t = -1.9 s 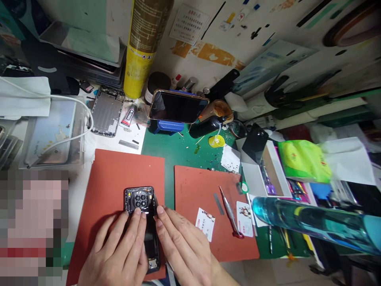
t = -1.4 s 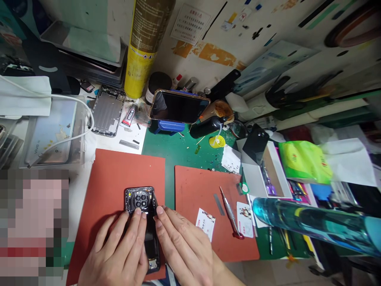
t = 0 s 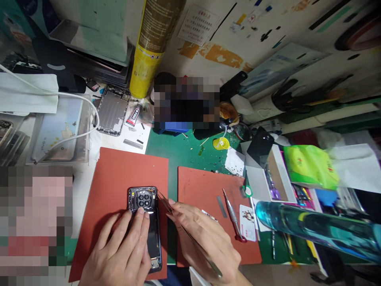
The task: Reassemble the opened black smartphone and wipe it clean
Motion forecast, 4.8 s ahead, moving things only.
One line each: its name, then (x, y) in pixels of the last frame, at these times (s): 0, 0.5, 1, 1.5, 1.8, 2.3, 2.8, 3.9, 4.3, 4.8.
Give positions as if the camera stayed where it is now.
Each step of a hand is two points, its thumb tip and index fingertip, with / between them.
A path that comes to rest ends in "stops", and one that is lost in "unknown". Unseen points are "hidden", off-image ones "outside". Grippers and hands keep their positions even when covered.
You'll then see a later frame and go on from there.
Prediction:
metal tweezers: (189, 235) (163, 198) (200, 218) (186, 227) (185, 233) (194, 240) (190, 242) (192, 201) stops
left hand: (144, 240)/(150, 218) (143, 240)/(149, 219) (144, 239)/(150, 217) (137, 238)/(146, 225) (136, 236)/(145, 230) (136, 236)/(143, 236) (136, 236)/(142, 237) (140, 234)/(144, 233) stops
right hand: (180, 222)/(175, 214) (179, 224)/(163, 218) (184, 212)/(183, 208) (182, 238)/(182, 232) (178, 246)/(179, 241) (183, 247)/(187, 245) (179, 246)/(183, 247) (186, 199)/(188, 198) stops

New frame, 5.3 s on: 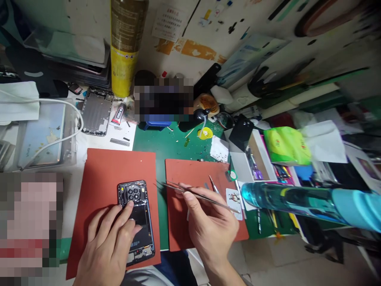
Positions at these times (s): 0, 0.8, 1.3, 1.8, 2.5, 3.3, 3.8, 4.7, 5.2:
metal tweezers: (196, 196) (199, 180) stops
silver screwdriver with red cap: (215, 188) (215, 188) (215, 188) (215, 188) (245, 216) (181, 206) (176, 206) (172, 209) (169, 208)
left hand: (131, 226)/(136, 222) (133, 220)/(132, 214) (137, 228)/(136, 216) (135, 227)/(135, 214) (129, 232)/(133, 219) (136, 236)/(142, 211) (136, 236)/(143, 211) (139, 235)/(140, 212) (139, 236)/(139, 212)

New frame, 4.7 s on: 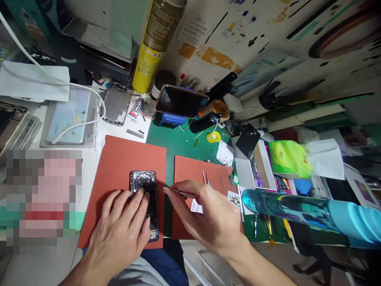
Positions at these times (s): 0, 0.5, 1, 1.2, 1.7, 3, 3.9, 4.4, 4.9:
silver screwdriver with red cap: (183, 194) (180, 193) (176, 194) (175, 195) (172, 193) (188, 180) (178, 176) (177, 175) (174, 174)
right hand: (172, 188)/(173, 193) (172, 188)/(175, 193) (167, 193)/(165, 196) (167, 192)/(164, 194) (165, 194)/(160, 191) (183, 175)/(187, 181) (169, 172)/(171, 173) (169, 170)/(165, 167) (167, 172)/(162, 168)

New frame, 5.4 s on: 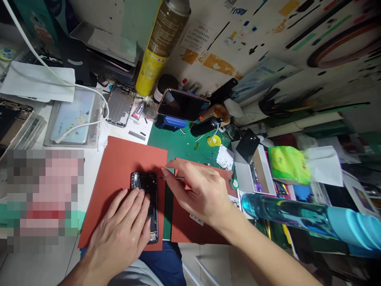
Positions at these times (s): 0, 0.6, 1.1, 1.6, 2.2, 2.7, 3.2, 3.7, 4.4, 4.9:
silver screwdriver with red cap: (177, 179) (172, 178) (167, 178) (159, 180) (156, 178) (156, 179) (158, 180) (164, 175) (156, 174) (157, 172)
right hand: (169, 172)/(167, 172) (172, 171)/(170, 176) (160, 175)/(163, 179) (151, 178)/(150, 181) (148, 177)/(144, 173) (149, 177)/(144, 176) (153, 172)/(150, 178) (158, 172)/(160, 176) (149, 169)/(143, 167) (150, 169)/(145, 165)

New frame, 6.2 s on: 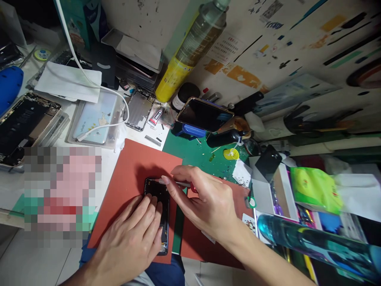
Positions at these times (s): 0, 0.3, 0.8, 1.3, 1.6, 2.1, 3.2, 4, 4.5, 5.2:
silver screwdriver with red cap: (179, 184) (178, 184) (174, 186) (166, 179) (167, 181) (166, 182) (174, 190) (165, 195) (163, 192) (165, 195)
right hand: (169, 178)/(172, 182) (170, 180)/(171, 183) (164, 180)/(165, 187) (159, 177)/(152, 173) (158, 175)/(154, 175) (158, 176)/(153, 175) (167, 186)/(170, 192) (158, 190)/(152, 188) (156, 189)/(151, 185) (158, 189)/(156, 193)

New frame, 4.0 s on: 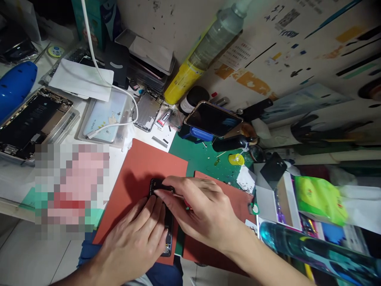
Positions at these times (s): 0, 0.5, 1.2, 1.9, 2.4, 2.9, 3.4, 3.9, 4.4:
silver screwdriver with red cap: (176, 195) (173, 193) (175, 196) (189, 205) (178, 208) (173, 205) (174, 203) (177, 207) (200, 208)
right hand: (168, 191)/(163, 188) (166, 189)/(161, 185) (168, 189)/(166, 194) (178, 198)/(181, 204) (170, 205)/(168, 207) (170, 208)/(160, 195) (168, 202)/(163, 193) (169, 198)/(166, 199) (189, 198)/(192, 201)

